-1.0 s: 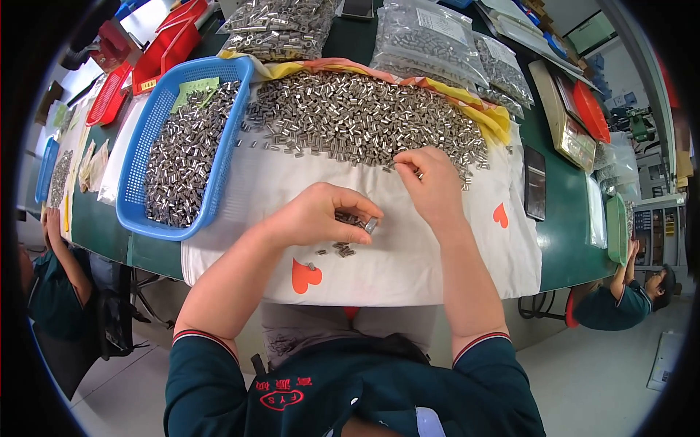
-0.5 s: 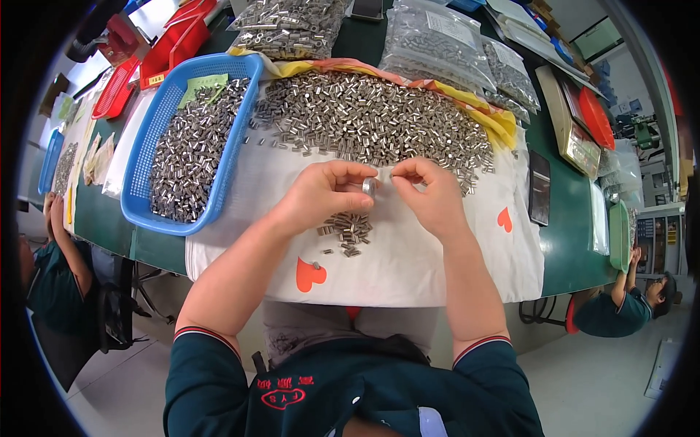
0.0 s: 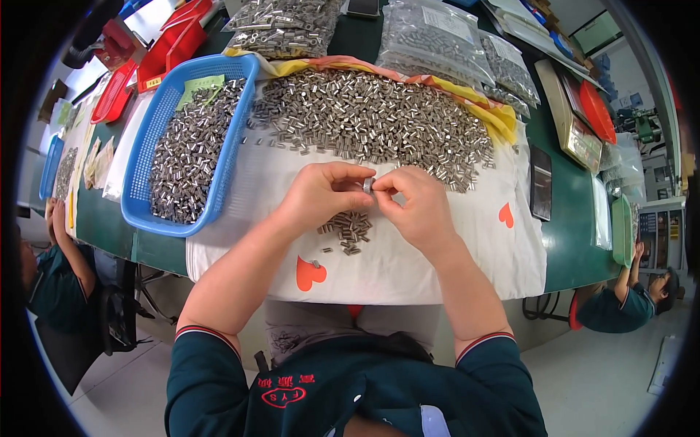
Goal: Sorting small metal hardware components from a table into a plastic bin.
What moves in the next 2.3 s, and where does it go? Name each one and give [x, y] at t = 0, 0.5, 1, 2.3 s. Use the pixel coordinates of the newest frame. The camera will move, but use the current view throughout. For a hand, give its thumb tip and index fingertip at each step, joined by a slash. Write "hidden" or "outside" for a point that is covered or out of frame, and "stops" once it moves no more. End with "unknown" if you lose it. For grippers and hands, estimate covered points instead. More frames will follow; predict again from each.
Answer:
silver metal ring gauge: [369, 186] [370, 196] [372, 201] [372, 212]
left hand: [365, 200]/[369, 175] [369, 212]/[375, 185] [370, 218]/[378, 193] [370, 222]/[377, 197]
right hand: [381, 192]/[383, 188] [384, 197]/[386, 189] [398, 176]/[402, 171] [397, 183]/[398, 178]

